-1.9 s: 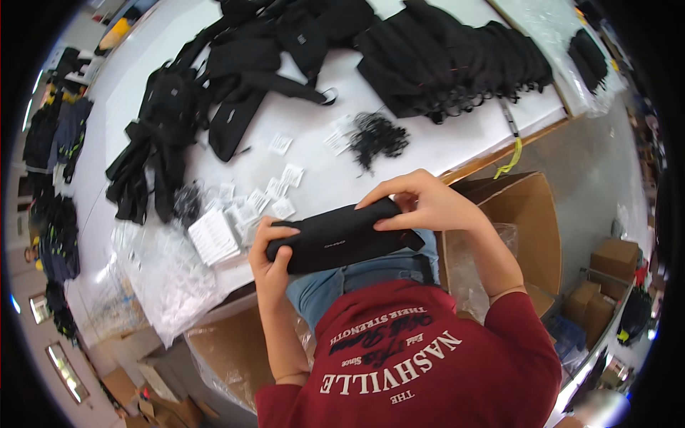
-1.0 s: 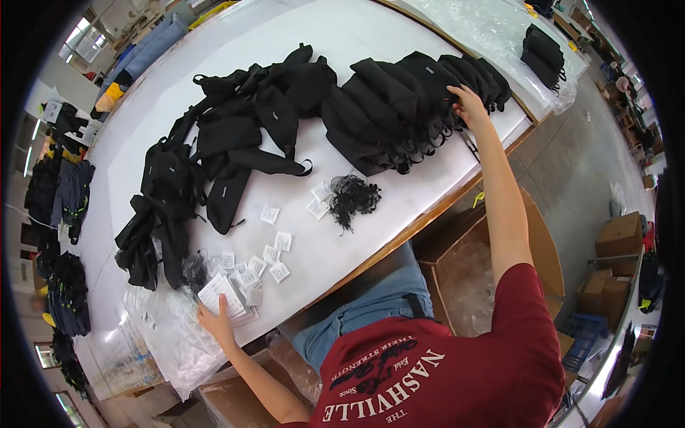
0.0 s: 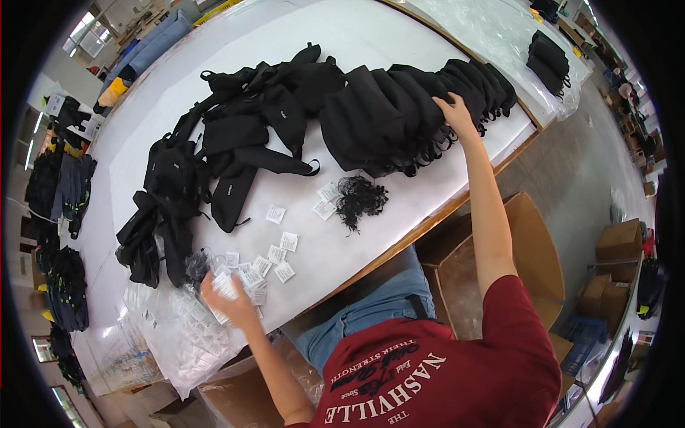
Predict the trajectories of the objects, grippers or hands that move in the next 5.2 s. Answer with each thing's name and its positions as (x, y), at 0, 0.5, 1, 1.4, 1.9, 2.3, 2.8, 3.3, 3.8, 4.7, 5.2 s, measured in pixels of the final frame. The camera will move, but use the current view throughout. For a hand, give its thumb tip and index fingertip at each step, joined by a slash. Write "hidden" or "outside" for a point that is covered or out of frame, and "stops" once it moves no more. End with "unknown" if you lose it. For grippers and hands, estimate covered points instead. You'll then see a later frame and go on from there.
black and white hang tag: (222, 301) (222, 301) (222, 301) (222, 301) (222, 301) (216, 300) (263, 285) (313, 272) (313, 267) (329, 301) (321, 260)
thin black tag string: hidden hidden hidden hidden hidden hidden hidden (333, 255) (328, 251) (332, 280) (327, 256)
left hand: (235, 274)/(209, 272) (336, 133)/(307, 138) (363, 119)/(350, 124) (315, 167)/(297, 168) (232, 301)/(205, 302) (217, 305)/(209, 308) (288, 280)/(271, 271) (324, 271)/(317, 258) (324, 265)/(315, 258) (325, 280)/(327, 277) (316, 250)/(315, 250)
right hand: (432, 97)/(449, 94) (410, 116)/(436, 86) (421, 90)/(432, 90) (402, 139)/(409, 131) (352, 235)/(354, 230) (346, 176)/(352, 173) (329, 174)/(325, 166) (334, 261)/(334, 241) (332, 258)/(336, 238) (338, 283)/(336, 278) (336, 268)/(342, 268)

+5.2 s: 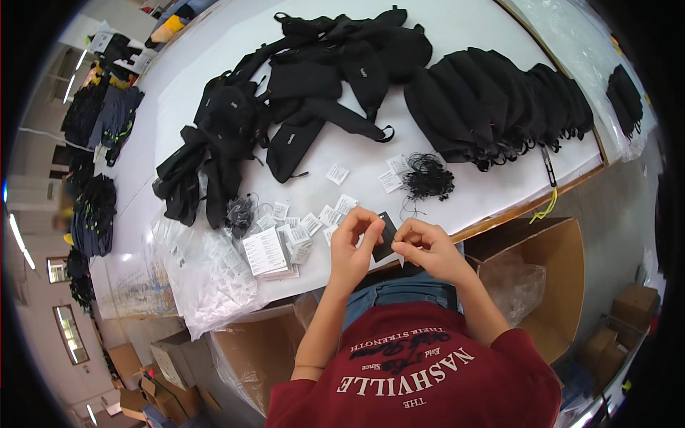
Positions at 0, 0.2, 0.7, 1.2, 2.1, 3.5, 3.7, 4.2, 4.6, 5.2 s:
black zip pouch: (346, 118) (338, 114) (348, 152) (349, 205) (351, 210) (351, 210) (350, 210) (355, 217) (357, 217) (362, 223)
black and white hang tag: (383, 236) (402, 230) (429, 252) (388, 219) (391, 231) (393, 263) (395, 265) (400, 270) (403, 274) (402, 277)
thin black tag string: (389, 232) (409, 221) (406, 231) (373, 244) (369, 249) (386, 258) (385, 270) (394, 278) (393, 263) hidden
left hand: (380, 224)/(377, 223) (395, 147)/(391, 136) (370, 189)/(369, 183) (359, 258)/(354, 252) (345, 260)/(344, 258) (384, 263)/(381, 263) (391, 272)/(382, 267) (394, 278)/(385, 274) (389, 272)/(387, 266) (353, 248)/(333, 218)
right hand: (395, 247)/(400, 248) (404, 240)/(410, 244) (409, 230)/(412, 232) (380, 249)/(383, 244) (390, 248)/(390, 241) (389, 250)/(390, 254) (390, 261)/(392, 267) (395, 270)/(395, 277) (389, 246)/(391, 247) (381, 244)/(393, 234)

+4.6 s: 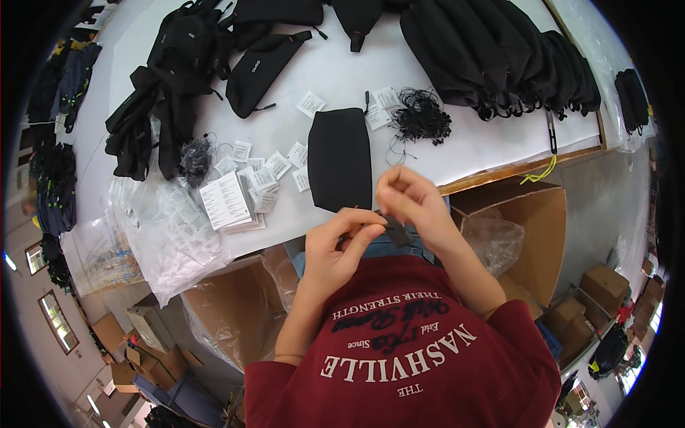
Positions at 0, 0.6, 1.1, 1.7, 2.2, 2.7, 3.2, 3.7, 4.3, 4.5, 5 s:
black zip pouch: (340, 158) (341, 164) (333, 187) (341, 218) (355, 224) (352, 236) (358, 246) (345, 249) (351, 257) (347, 237) (349, 170)
black and white hang tag: (397, 232) (387, 228) (367, 254) (406, 270) (431, 273) (429, 280) (422, 217) (421, 206) (420, 195) (419, 191) (434, 172)
left hand: (378, 228)/(376, 221) (331, 193)/(308, 157) (298, 193)/(267, 164) (291, 203)/(262, 169) (291, 267)/(247, 229) (344, 257)/(326, 217) (351, 270)/(351, 253) (337, 275)/(342, 266) (341, 278)/(352, 265) (353, 267)/(355, 250) (363, 203)/(356, 182)
right hand: (380, 196)/(381, 197) (363, 189)/(377, 178) (359, 208)/(369, 203) (369, 228)/(372, 223) (388, 224)/(390, 218) (389, 241)/(387, 235) (389, 275)/(387, 269) (379, 257)/(386, 248) (380, 250)/(387, 242) (372, 231)/(375, 223) (423, 184)/(428, 151)

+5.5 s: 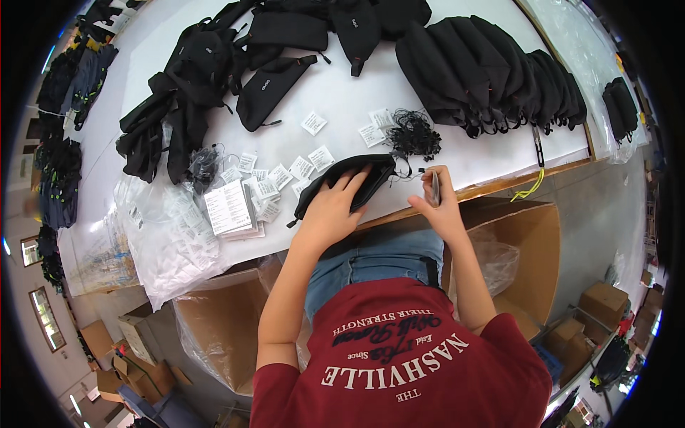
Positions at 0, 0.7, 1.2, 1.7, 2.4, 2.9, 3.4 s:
black zip pouch: (345, 182) (347, 188) (362, 205) (361, 201) (366, 198) (354, 191) (358, 193)
black and white hang tag: (435, 188) (488, 187) (475, 155) (475, 154) (465, 149) (359, 177) hidden
thin black tag string: (412, 177) (441, 183) (449, 195) (448, 192) (450, 189) hidden hidden
left hand: (365, 209)/(367, 168) (350, 213)/(358, 191) (364, 233)/(370, 213) (359, 224)/(369, 203) (360, 221)/(362, 208) (363, 204)/(344, 182) (319, 176)/(321, 176)
right hand: (408, 198)/(424, 178) (483, 188)/(481, 182) (482, 156)/(467, 161) (482, 153)/(471, 164) (469, 151)/(463, 153) (374, 191)/(376, 182) (384, 208)/(386, 197)

